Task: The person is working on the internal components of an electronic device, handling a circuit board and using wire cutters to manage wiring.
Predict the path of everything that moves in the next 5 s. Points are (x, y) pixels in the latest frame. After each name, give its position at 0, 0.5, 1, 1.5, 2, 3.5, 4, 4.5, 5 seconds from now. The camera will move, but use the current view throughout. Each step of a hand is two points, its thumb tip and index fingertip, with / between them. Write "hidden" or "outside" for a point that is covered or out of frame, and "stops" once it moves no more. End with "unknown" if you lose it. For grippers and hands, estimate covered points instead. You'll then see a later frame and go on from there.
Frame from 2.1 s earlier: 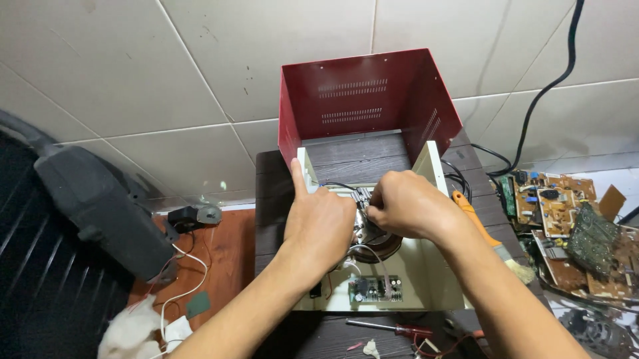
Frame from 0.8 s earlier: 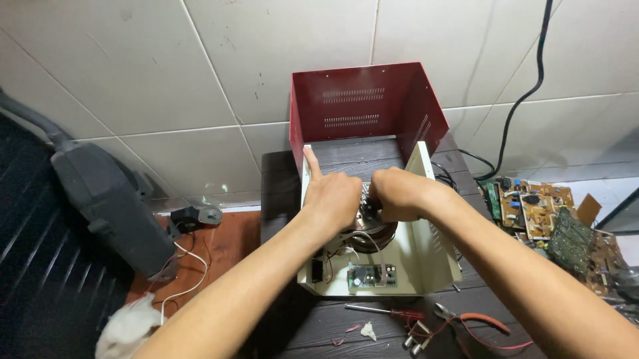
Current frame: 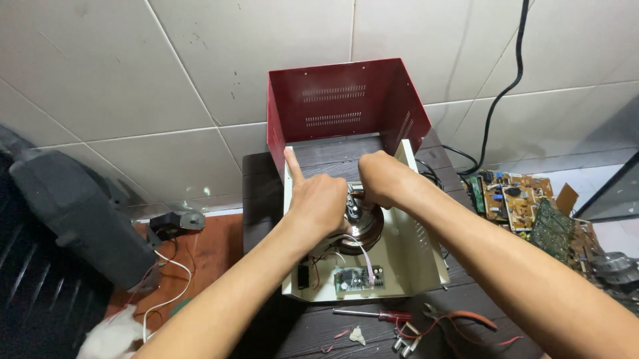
cream metal chassis with copper coil and circuit board: (359, 227) (358, 229) (358, 227) (358, 225) (355, 230) (351, 230) (350, 232) (352, 212) (354, 212)
left hand: (354, 232)/(333, 194) (349, 226)/(332, 196) (352, 231)/(332, 195) (351, 232)/(332, 196) (353, 240)/(329, 201) (337, 325)/(348, 264) (340, 315)/(348, 264) (343, 282)/(352, 243) (346, 267)/(311, 305)
right hand: (364, 208)/(374, 192) (367, 212)/(371, 196) (363, 214)/(370, 200) (362, 215)/(369, 198) (360, 219)/(369, 198) (434, 252)/(429, 245) (443, 298)/(428, 244) (420, 273)/(426, 220) (513, 171)/(482, 178)

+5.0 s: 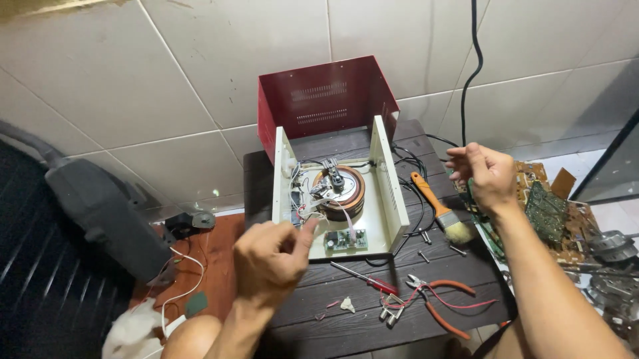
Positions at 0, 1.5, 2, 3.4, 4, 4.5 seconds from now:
left hand: (317, 224)/(290, 257) (228, 303)/(231, 309) (218, 294)/(204, 289) (323, 198)/(319, 181) (340, 249)/(335, 240) (342, 253)/(337, 241)
right hand: (470, 143)/(449, 154) (442, 214)/(430, 192) (453, 214)/(440, 194) (459, 97)/(452, 109) (394, 222)/(390, 194) (395, 222)/(391, 194)

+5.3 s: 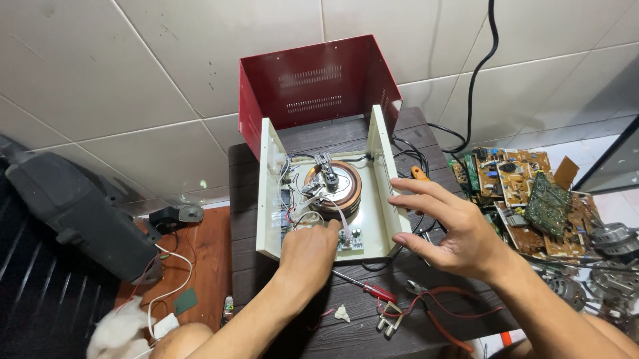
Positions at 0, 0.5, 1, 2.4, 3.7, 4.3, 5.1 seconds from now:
left hand: (322, 246)/(329, 237) (321, 245)/(329, 240) (324, 245)/(329, 241) (353, 234)/(344, 206) (359, 227)/(334, 186) (358, 223)/(337, 182) (343, 189)/(323, 168)

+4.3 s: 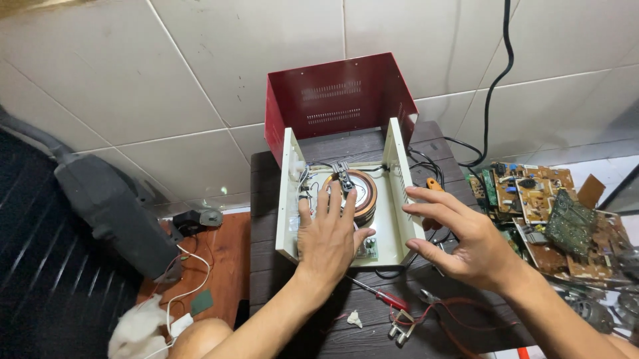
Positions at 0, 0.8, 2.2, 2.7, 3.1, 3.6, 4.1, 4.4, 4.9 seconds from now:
left hand: (371, 231)/(352, 190) (358, 198)/(340, 176) (356, 193)/(335, 156) (355, 193)/(337, 156) (357, 193)/(335, 156) (356, 195)/(336, 157) (288, 155)/(281, 177) (295, 171)/(281, 161) (294, 172)/(281, 161)

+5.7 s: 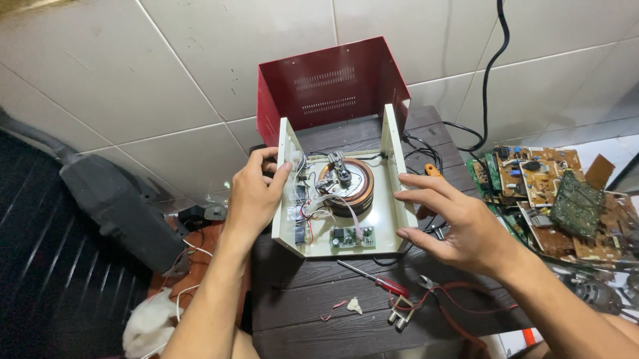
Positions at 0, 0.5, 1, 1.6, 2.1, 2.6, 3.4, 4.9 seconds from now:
left hand: (289, 164)/(277, 153) (292, 170)/(283, 154) (297, 187)/(283, 166) (298, 202)/(295, 196) (287, 206)/(292, 214) (297, 193)/(283, 193) (290, 203)/(281, 174) (287, 207)/(283, 176)
right hand: (403, 230)/(395, 198) (404, 231)/(397, 198) (401, 222)/(397, 203) (341, 260)/(327, 227) (332, 271)/(321, 252) (404, 176)/(406, 159) (403, 199)/(400, 167) (405, 198)/(394, 160)

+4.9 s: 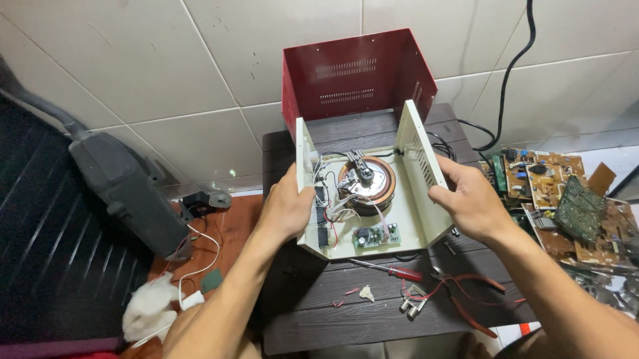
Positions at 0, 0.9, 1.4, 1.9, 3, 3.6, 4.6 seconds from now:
cream metal chassis with copper coil and circuit board: (366, 185) (368, 156) (370, 144) (373, 152) (378, 165) (381, 176) (378, 170)
left hand: (311, 190)/(305, 161) (315, 190)/(301, 136) (321, 191)/(305, 137) (324, 205)/(312, 170) (329, 225)/(305, 182) (349, 254)/(308, 194) (295, 168)/(301, 127)
right hand: (431, 186)/(418, 150) (436, 189)/(430, 132) (440, 184)/(440, 135) (441, 200)/(451, 158) (445, 200)/(452, 159) (443, 224)/(457, 194) (483, 204)/(512, 157)

